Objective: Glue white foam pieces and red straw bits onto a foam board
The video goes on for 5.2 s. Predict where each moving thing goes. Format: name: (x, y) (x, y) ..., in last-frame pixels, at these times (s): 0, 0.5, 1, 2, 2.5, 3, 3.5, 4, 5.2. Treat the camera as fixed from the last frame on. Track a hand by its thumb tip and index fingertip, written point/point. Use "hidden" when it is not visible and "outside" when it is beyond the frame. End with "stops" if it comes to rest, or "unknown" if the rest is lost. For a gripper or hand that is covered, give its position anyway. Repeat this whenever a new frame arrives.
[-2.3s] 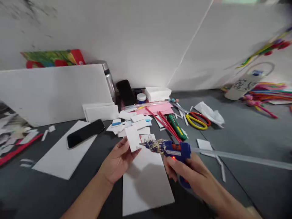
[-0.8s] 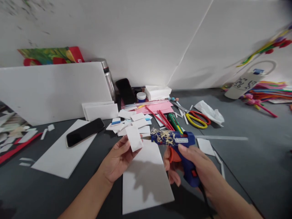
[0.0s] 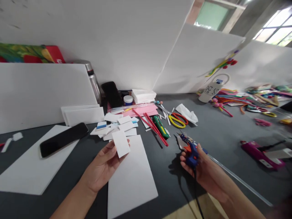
white foam rectangle with blue back: (121, 144) (121, 145) (131, 158) (125, 177) (142, 161) (146, 158) (146, 159) (130, 147) (127, 146)
left hand: (117, 146)/(117, 139) (118, 147)/(120, 139) (132, 166)/(134, 153) (115, 192)/(112, 160) (114, 170)/(118, 152) (138, 161)/(143, 144) (145, 168)/(147, 148) (126, 155)/(132, 141) (127, 151)/(128, 143)
right hand: (192, 146)/(185, 149) (186, 161)/(196, 174) (169, 155)/(168, 149) (140, 184)/(134, 169) (152, 160)/(141, 172) (157, 158)/(143, 176) (155, 159)/(144, 177) (152, 148)/(136, 157) (153, 158)/(151, 141)

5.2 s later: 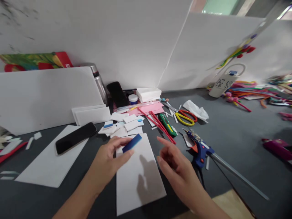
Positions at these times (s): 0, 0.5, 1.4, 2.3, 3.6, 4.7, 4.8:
white foam rectangle with blue back: (132, 144) (131, 139) (141, 148) (157, 131) (90, 151) stops
left hand: (133, 149)/(134, 141) (128, 142)/(135, 138) (138, 150)/(145, 147) (145, 162)/(150, 152) unknown
right hand: (159, 157)/(157, 140) (158, 175)/(152, 154) (148, 166)/(154, 130) (162, 143)/(166, 120) (143, 156)/(134, 156) (176, 155)/(172, 156) (175, 155)/(170, 156)

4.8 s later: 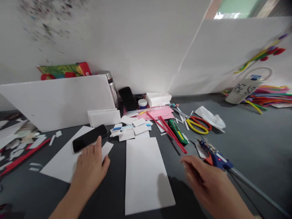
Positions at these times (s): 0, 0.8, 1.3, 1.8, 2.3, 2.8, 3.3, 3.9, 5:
blue hot glue gun: (218, 161) (218, 161) (218, 161) (218, 161) (219, 161) (213, 155) (219, 156) (225, 168) (238, 168)
white foam rectangle with blue end: (118, 127) (115, 126) (155, 158) (156, 167) (150, 182) (144, 171) (143, 165) (145, 167) (145, 167)
small glossy white square piece: (201, 150) (201, 150) (201, 150) (201, 150) (201, 150) (194, 149) (197, 150) (205, 159) (214, 161)
left hand: (105, 153)/(99, 138) (116, 129)/(112, 124) (147, 155)/(157, 162) (156, 174)/(157, 153) (145, 186)/(154, 166) (138, 171)/(151, 160) (134, 161)/(148, 157) (135, 163)/(149, 158) (136, 164)/(149, 158)
right hand: (186, 166)/(181, 166) (185, 165)/(187, 175) (169, 151)/(164, 153) (163, 182)/(157, 177) (210, 165)/(228, 186) (205, 164)/(208, 164) (211, 160)/(212, 159) (215, 168)/(213, 164) (232, 170)/(230, 163)

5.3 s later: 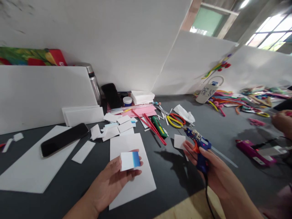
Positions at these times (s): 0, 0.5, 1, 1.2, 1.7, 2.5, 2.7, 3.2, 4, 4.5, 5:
blue hot glue gun: (201, 145) (189, 131) (157, 144) (157, 150) (148, 158) (150, 158) (150, 158) (151, 160) (148, 161) (154, 155) (153, 156)
white foam rectangle with blue end: (130, 160) (127, 157) (123, 149) (123, 150) (124, 151) (124, 152) (124, 152) (123, 151) (122, 149) (123, 150) (124, 153)
left hand: (121, 158)/(134, 152) (117, 153)/(131, 149) (112, 144)/(130, 143) (112, 145)/(128, 143) (113, 150)/(126, 143) (116, 153)/(128, 144) (115, 152)/(128, 143) (113, 151)/(125, 141) (111, 149)/(127, 142) (114, 151)/(126, 144) (114, 153)/(126, 147)
right hand: (196, 148)/(194, 143) (184, 138)/(182, 133) (150, 154)/(147, 153) (147, 159)/(146, 163) (142, 167)/(143, 167) (144, 166)/(142, 163) (143, 167)/(142, 165) (144, 169)/(143, 157) (142, 172)/(140, 158) (146, 165)/(146, 165) (146, 165)/(146, 165)

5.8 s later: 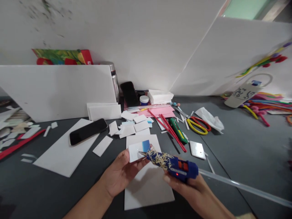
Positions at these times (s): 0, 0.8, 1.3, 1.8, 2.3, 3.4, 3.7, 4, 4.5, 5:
blue hot glue gun: (176, 167) (178, 164) (179, 163) (179, 164) (177, 167) (182, 162) (183, 160) (184, 161) (181, 161) (180, 163)
white foam rectangle with blue end: (139, 150) (138, 150) (141, 154) (139, 152) (136, 149) (139, 153) (138, 153) (137, 153) (135, 150) (132, 148)
left hand: (130, 150)/(140, 139) (127, 149)/(139, 138) (128, 152)/(143, 143) (128, 151)/(140, 140) (124, 149)/(137, 142) (124, 151)/(141, 143) (123, 150)/(141, 140) (122, 150)/(141, 141) (120, 149)/(135, 136) (117, 145)/(135, 132)
right hand: (165, 176)/(163, 174) (167, 173)/(166, 173) (167, 170)/(164, 166) (166, 169)/(165, 169) (166, 175)/(164, 174) (169, 168)/(166, 163) (169, 167)/(166, 161) (169, 167)/(167, 163) (169, 168)/(166, 162) (168, 169)/(165, 159)

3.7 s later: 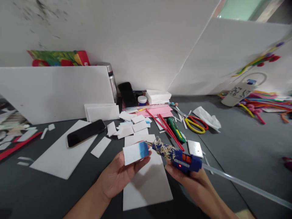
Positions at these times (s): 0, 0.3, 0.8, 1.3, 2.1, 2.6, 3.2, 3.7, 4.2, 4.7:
blue hot glue gun: (180, 159) (181, 160) (179, 160) (177, 162) (176, 170) (176, 163) (173, 162) (216, 157) (206, 165) (206, 165)
white foam rectangle with blue end: (136, 153) (135, 153) (133, 151) (130, 148) (131, 147) (132, 148) (131, 147) (133, 148) (139, 154) (144, 160)
left hand: (120, 151)/(139, 140) (119, 151)/(138, 141) (117, 149)/(133, 136) (115, 145)/(132, 132) (120, 146)/(133, 133) (119, 147)/(132, 133) (120, 146)/(131, 133) (117, 145)/(134, 134) (125, 151)/(141, 143) (150, 171)/(128, 138)
right hand: (167, 166)/(164, 161) (167, 166)/(165, 162) (166, 167)/(164, 161) (166, 169)/(163, 159) (165, 178)/(162, 163) (166, 171)/(165, 166) (165, 171)/(162, 166) (203, 158)/(203, 159) (216, 181)/(218, 173) (155, 178)/(152, 162)

